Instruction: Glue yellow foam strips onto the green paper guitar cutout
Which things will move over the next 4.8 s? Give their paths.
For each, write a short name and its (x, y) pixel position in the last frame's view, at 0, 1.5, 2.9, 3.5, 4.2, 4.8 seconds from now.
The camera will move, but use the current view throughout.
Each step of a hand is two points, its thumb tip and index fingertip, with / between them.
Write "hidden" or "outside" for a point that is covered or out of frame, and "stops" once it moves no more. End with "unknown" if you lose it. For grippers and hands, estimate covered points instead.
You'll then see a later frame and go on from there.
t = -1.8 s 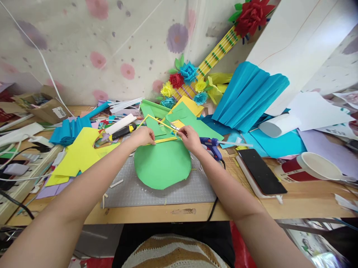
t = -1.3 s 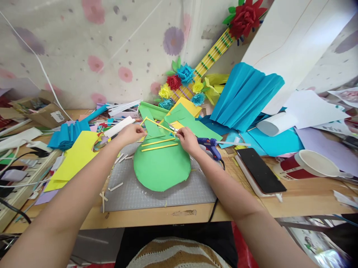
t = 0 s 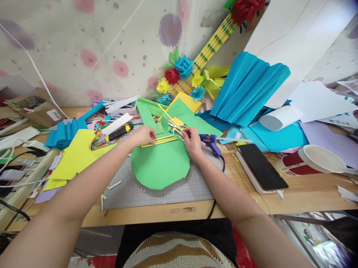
blue hot glue gun: (210, 141) (210, 141) (210, 141) (209, 141) (203, 133) (184, 145)
yellow foam strip: (170, 118) (166, 123) (156, 158) (160, 158) stops
left hand: (156, 145)/(155, 140) (153, 144)/(151, 143) (152, 149)/(152, 148) (154, 146)/(154, 145) (161, 139)/(159, 139) (160, 139)/(159, 140)
right hand: (183, 131)/(183, 133) (180, 134)/(180, 136) (173, 157)/(173, 154) (211, 146)/(220, 152) (199, 137)/(197, 142) (180, 154)/(179, 148)

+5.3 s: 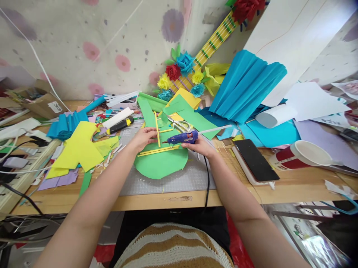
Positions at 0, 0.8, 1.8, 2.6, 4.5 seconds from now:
blue hot glue gun: (185, 138) (183, 139) (185, 136) (188, 133) (192, 130)
yellow foam strip: (157, 130) (158, 131) (162, 134) (162, 139) (157, 144)
left hand: (160, 133)/(159, 132) (161, 134)/(160, 133) (164, 138)/(165, 136) (163, 142)/(164, 140) (156, 147)/(158, 145)
right hand: (181, 145)/(180, 140) (179, 147)/(176, 143) (179, 143)/(178, 139) (182, 138)/(182, 136) (188, 134)/(190, 138)

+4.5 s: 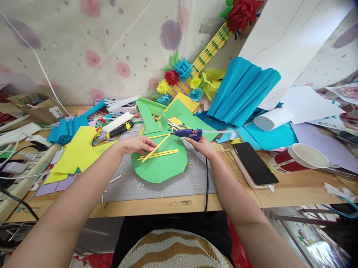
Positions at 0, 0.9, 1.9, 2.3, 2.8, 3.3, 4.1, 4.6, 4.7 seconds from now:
blue hot glue gun: (191, 134) (208, 136) stops
yellow foam strip: (157, 148) (160, 138) (163, 141) (158, 141) (158, 139) (159, 142) stops
left hand: (156, 151)/(157, 149) (152, 140)/(156, 140) (153, 142)/(157, 144) (138, 139)/(139, 139) (139, 141)/(140, 139) (142, 142)/(141, 142) stops
right hand: (187, 138)/(189, 141) (204, 145)/(214, 140) (174, 139)/(175, 140) (174, 139)/(176, 140) (176, 139)/(178, 139) (175, 140)/(177, 141) (174, 140)/(175, 140) stops

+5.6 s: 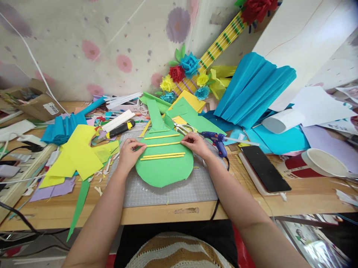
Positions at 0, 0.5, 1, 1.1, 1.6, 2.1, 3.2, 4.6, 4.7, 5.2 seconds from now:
green paper guitar cutout: (164, 153) (164, 153) (164, 153) (164, 153) (164, 153) (164, 157) (155, 154) stops
yellow foam strip: (163, 144) (163, 144) (163, 144) (163, 145) (164, 145) (164, 152) (155, 149) (152, 153) stops
yellow foam strip: (164, 155) (164, 155) (164, 155) (164, 155) (164, 155) (164, 155) (164, 155) (184, 172) (169, 160) (122, 147)
yellow foam strip: (162, 158) (162, 158) (162, 158) (162, 158) (162, 158) (162, 158) (162, 158) (193, 184) (174, 170) (113, 147)
left hand: (146, 146)/(145, 145) (141, 144)/(143, 142) (145, 147)/(144, 146) (145, 147)/(144, 146) (145, 147)/(144, 146) (135, 151)/(133, 143) (129, 152)/(131, 134) (203, 154)/(205, 149) (192, 136)/(193, 131) (122, 123)/(119, 123)
right hand: (181, 142)/(183, 142) (182, 140)/(183, 141) (182, 141)/(183, 142) (182, 141)/(183, 142) (182, 141)/(183, 142) (185, 140)/(183, 135) (175, 114)/(174, 110) (202, 129)/(201, 132) (199, 129)/(198, 131) (158, 131)/(156, 130)

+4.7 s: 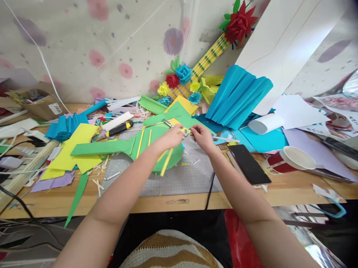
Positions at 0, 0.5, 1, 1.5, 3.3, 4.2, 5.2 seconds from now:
yellow foam strip: (163, 155) (120, 144) (124, 150) (125, 151) (160, 147) (163, 147) (159, 147)
yellow foam strip: (167, 162) (113, 142) (117, 149) (120, 150) hidden (118, 142) (118, 142)
left hand: (183, 134)/(186, 130) (122, 122)/(120, 122) (122, 126)/(122, 126) (123, 126)/(123, 126) unknown
right hand: (191, 129)/(190, 131) (155, 131)/(152, 130) (152, 132)/(151, 132) (152, 132)/(151, 132) (160, 146)/(160, 146) (167, 145)/(171, 140) (171, 144)/(174, 142)

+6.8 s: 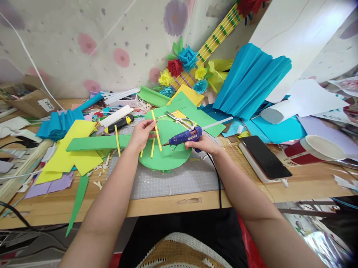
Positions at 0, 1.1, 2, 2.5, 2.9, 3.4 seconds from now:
yellow foam strip: (157, 131) (157, 131) (159, 133) (161, 136) stops
left hand: (158, 122)/(156, 122) (159, 123)/(157, 124) (162, 124)/(160, 125) (165, 127)/(163, 128) (166, 129)/(164, 130) (168, 131)/(165, 132)
right hand: (183, 146)/(187, 147) (182, 145)/(181, 142) (182, 144)/(180, 141) (182, 143)/(181, 137) (183, 141)/(181, 134) (183, 140)/(181, 133)

